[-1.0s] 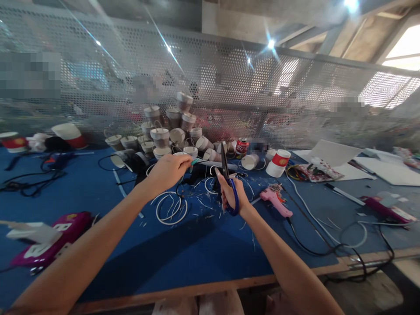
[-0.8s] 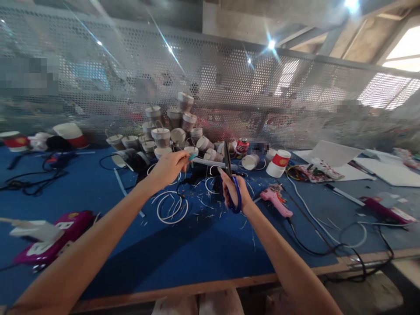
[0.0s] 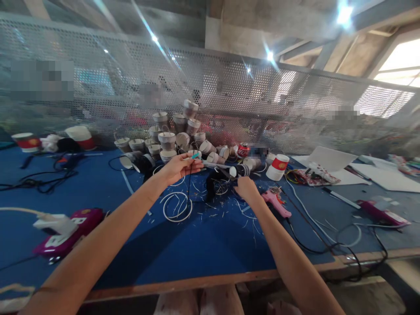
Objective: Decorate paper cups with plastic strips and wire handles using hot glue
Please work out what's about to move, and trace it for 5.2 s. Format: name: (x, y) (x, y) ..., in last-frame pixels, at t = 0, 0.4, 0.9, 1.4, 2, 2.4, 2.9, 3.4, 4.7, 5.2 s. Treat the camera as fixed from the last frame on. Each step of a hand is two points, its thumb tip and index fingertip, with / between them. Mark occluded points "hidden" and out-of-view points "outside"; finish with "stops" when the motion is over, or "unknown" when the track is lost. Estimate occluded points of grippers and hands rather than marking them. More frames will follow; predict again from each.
black-wrapped paper cup: (217, 181) (219, 181) (246, 156) (231, 155) (219, 178) (218, 180) (219, 182) (213, 181) (207, 176) (206, 181)
left hand: (195, 160)/(195, 157) (196, 160)/(193, 158) (209, 182)/(209, 181) (197, 164)/(195, 167) (194, 163)/(193, 163) (207, 177)/(203, 173) (192, 169)/(195, 163) (200, 166)/(203, 170) (212, 184)/(207, 162) (211, 189)/(207, 170)
right hand: (237, 185)/(238, 183) (223, 170)/(227, 167) (241, 163)/(253, 150) (231, 156)/(239, 146) (218, 184)/(222, 184) (227, 176)/(230, 182) (227, 177)/(230, 184) (222, 183)/(225, 188) unknown

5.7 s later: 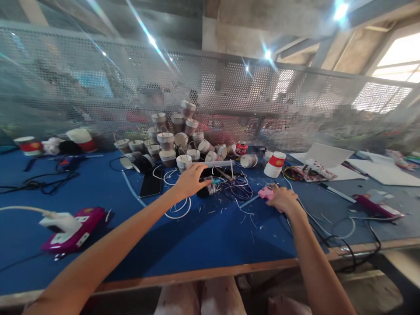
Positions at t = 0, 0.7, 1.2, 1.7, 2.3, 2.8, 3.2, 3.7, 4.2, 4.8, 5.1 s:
pink hot glue gun: (259, 183) (245, 166) (238, 180) (239, 179) (242, 180) (241, 180) (249, 176) (267, 187) (274, 193) stops
thin white stick: (232, 168) (232, 168) (232, 168) (232, 168) (232, 168) (232, 168) (232, 168) (232, 168) (233, 158) (217, 172) (217, 177)
left hand: (212, 181)/(209, 169) (209, 192)/(208, 172) (209, 193)/(208, 173) stops

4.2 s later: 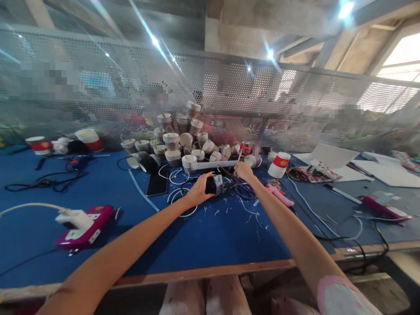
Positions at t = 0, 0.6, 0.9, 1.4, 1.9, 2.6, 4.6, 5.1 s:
thin white stick: (239, 158) (225, 172) (224, 177) (223, 181) (223, 184) (243, 163) hidden hidden
left hand: (214, 195)/(213, 174) (214, 194)/(212, 173) (215, 195)/(213, 174) (214, 195)/(213, 174) (214, 195)/(213, 174) (215, 192)/(211, 171) (190, 173)/(190, 176) (203, 160)/(203, 161)
right hand: (236, 167)/(237, 168) (233, 178)/(232, 186) (233, 180)/(231, 186) (231, 183)/(229, 185) (231, 185)/(231, 189) (244, 169)/(244, 172) (223, 171)/(228, 162) (216, 159)/(215, 161)

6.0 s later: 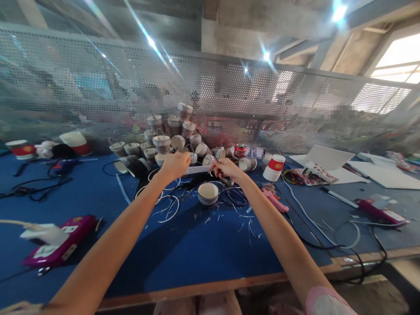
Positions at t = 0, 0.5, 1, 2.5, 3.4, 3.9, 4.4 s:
left hand: (190, 158)/(188, 161) (192, 163)/(199, 148) (196, 163)/(189, 173) (201, 164)/(197, 172) (199, 158)/(195, 164) (199, 158)/(195, 165) (200, 157)/(197, 162)
right hand: (212, 161)/(211, 171) (213, 164)/(216, 175) (207, 173)/(213, 180) (208, 161)/(212, 173) (208, 157)/(216, 168) (209, 155)/(219, 168) (211, 153)/(220, 165)

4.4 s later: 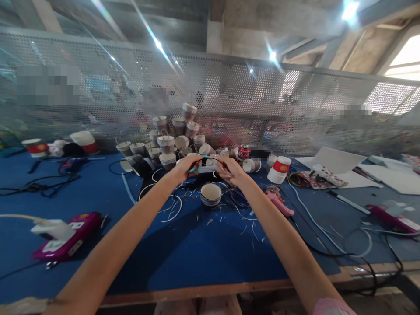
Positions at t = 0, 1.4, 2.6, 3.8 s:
left hand: (203, 157)/(200, 162) (202, 155)/(202, 158) (196, 151)/(199, 155) (203, 154)/(203, 159)

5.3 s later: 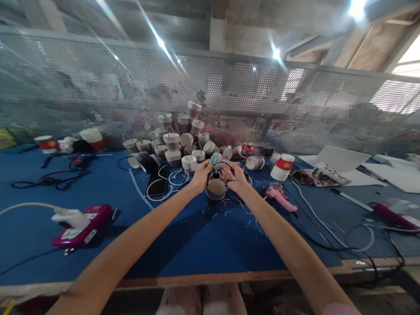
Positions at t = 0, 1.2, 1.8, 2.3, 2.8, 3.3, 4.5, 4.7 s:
short black wire: (222, 162) (245, 147) (248, 129) (253, 123) (224, 141) (217, 133) (217, 143) (214, 141)
left hand: (218, 161)/(213, 166) (188, 150)/(198, 140) (199, 150)/(213, 144) (200, 146)/(216, 142) (217, 199)/(223, 172) (228, 194)/(221, 177) (216, 156)/(205, 160) (197, 142)/(193, 145)
right hand: (224, 159)/(234, 173) (236, 149)/(232, 157) (234, 138)/(226, 147) (237, 137)/(231, 145) (228, 140)/(232, 151) (225, 136)/(227, 147) (226, 134)/(228, 148) (222, 138)/(226, 151)

